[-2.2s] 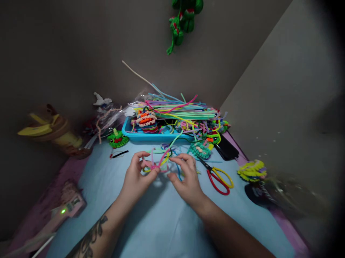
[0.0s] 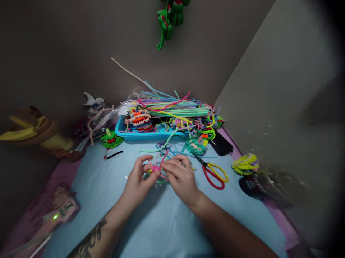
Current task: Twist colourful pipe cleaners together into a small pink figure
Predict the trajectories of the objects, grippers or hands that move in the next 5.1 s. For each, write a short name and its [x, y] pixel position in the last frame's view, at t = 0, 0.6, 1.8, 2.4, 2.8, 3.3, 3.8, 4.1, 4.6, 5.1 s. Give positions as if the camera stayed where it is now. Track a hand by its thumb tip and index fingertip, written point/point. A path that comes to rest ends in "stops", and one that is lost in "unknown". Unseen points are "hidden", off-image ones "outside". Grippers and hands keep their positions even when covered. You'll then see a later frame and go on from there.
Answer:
pink pipe cleaner figure with colourful spokes: [156, 169] [158, 171] [152, 167] [159, 172] [157, 171] [159, 178] [164, 165] [159, 169] [155, 167] [154, 166]
left hand: [160, 170]/[153, 159] [159, 171]/[153, 159] [156, 167]/[148, 157] [158, 175]/[155, 163] [156, 175]/[154, 163] [156, 180]/[159, 154] [154, 171]/[153, 156] [162, 171]/[154, 157] [159, 167]/[148, 157] [158, 167]/[149, 158]
right hand: [165, 168]/[157, 166] [166, 166]/[162, 169] [171, 164]/[165, 164] [165, 170]/[162, 173] [162, 170]/[163, 170] [163, 175]/[162, 177] [170, 160]/[167, 163] [165, 165]/[164, 168] [167, 169]/[168, 169] [166, 171]/[157, 166]

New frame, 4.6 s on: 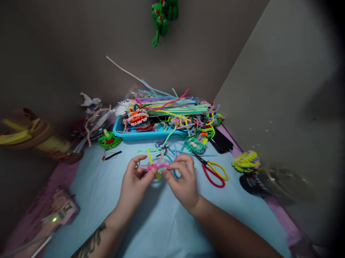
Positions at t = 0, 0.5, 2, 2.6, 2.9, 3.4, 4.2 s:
left hand: [157, 167]/[147, 158] [156, 167]/[147, 158] [159, 173]/[150, 167] [155, 167]/[147, 161] [156, 167]/[152, 164] stops
right hand: [165, 169]/[166, 169] [164, 171]/[155, 167] [160, 168]/[158, 171] [164, 167]/[161, 166] [160, 168]/[158, 170] [158, 172]/[158, 179] [160, 170]/[159, 169]

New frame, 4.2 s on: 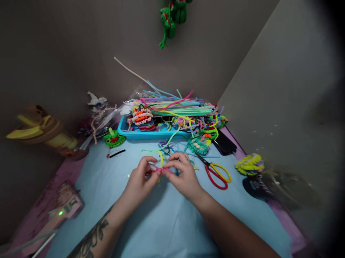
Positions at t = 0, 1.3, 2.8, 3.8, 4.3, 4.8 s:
right hand: [163, 169]/[163, 168] [168, 163]/[169, 167] [165, 169]/[163, 174] [164, 173]/[161, 176] [163, 172]/[162, 176] [160, 173]/[165, 173]

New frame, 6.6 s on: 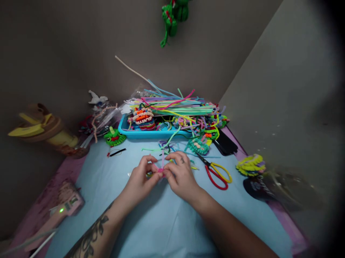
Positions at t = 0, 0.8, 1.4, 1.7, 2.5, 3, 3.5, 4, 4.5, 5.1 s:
pink pipe cleaner figure with colourful spokes: [161, 171] [162, 167] [158, 163] [159, 164] [159, 169] [159, 165] [159, 169] [159, 168] [157, 161] [162, 168]
left hand: [161, 173]/[157, 164] [156, 165]/[151, 156] [155, 163]/[151, 162] [159, 164]/[151, 164] [159, 166]/[145, 167] [155, 162]/[145, 158] [158, 165]/[147, 163] [158, 164]/[147, 162] [155, 164]/[148, 159] [157, 168]/[155, 164]
right hand: [167, 169]/[164, 173] [166, 165]/[166, 172] [166, 166]/[166, 160] [164, 166]/[163, 169] [165, 168]/[164, 175] [164, 166]/[163, 171] [164, 168]/[163, 174] [163, 167]/[162, 173] [168, 161]/[164, 163] [164, 166]/[164, 171]

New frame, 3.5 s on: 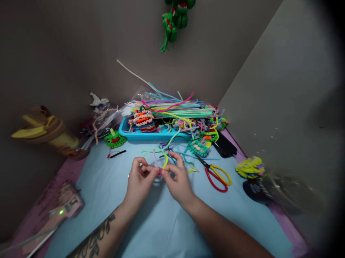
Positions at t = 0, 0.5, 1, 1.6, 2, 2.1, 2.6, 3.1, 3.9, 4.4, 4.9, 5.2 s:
pink pipe cleaner figure with colourful spokes: [160, 171] [160, 170] [157, 163] [162, 170] [162, 170] [162, 170] [166, 164] [162, 167] [143, 158] [138, 155] [121, 149] [126, 153]
yellow pipe cleaner: [177, 117] [177, 117] [177, 117] [177, 117] [177, 117] [177, 117] [177, 117] [177, 117] [167, 115] [204, 99] [180, 169] [167, 178]
left hand: [159, 167]/[148, 165] [158, 166]/[147, 164] [155, 166]/[148, 161] [158, 170]/[155, 166] [160, 173]/[160, 173] [160, 174]/[160, 176] [140, 158]/[141, 165] [156, 169]/[158, 165] [144, 158]/[146, 165] [137, 155]/[143, 159] [121, 151]/[128, 155] [127, 154]/[131, 160]
right hand: [164, 170]/[163, 176] [163, 169]/[162, 175] [168, 163]/[164, 165] [164, 168]/[164, 173] [166, 171]/[163, 172] [165, 171]/[163, 173] [169, 162]/[169, 167] [166, 167]/[165, 170] [169, 117]/[169, 115] [208, 100]/[206, 102] [202, 169]/[198, 165] [173, 174]/[170, 171]

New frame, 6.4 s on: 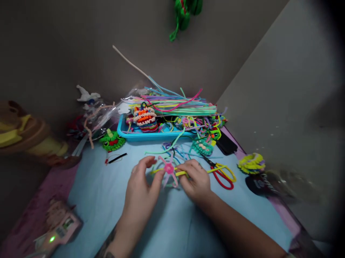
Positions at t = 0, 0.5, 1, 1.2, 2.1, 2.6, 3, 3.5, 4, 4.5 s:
yellow pipe cleaner: [208, 172] [205, 169] [211, 177] [210, 172] [214, 169] [212, 178] [213, 177] [212, 178] stops
left hand: [159, 170]/[153, 160] [166, 173]/[167, 166] [164, 170]/[165, 163] [166, 173]/[169, 166] [170, 177]/[169, 168] [172, 177]/[169, 168] [172, 178]/[168, 169] [173, 175]/[168, 168] stops
right hand: [181, 170]/[175, 170] [177, 177]/[172, 176] [178, 178]/[171, 176] [176, 178]/[173, 176] [177, 174]/[176, 176] [176, 173]/[176, 177] [176, 173]/[173, 173] [176, 175]/[172, 175] [175, 176]/[174, 179] [177, 174]/[172, 170]

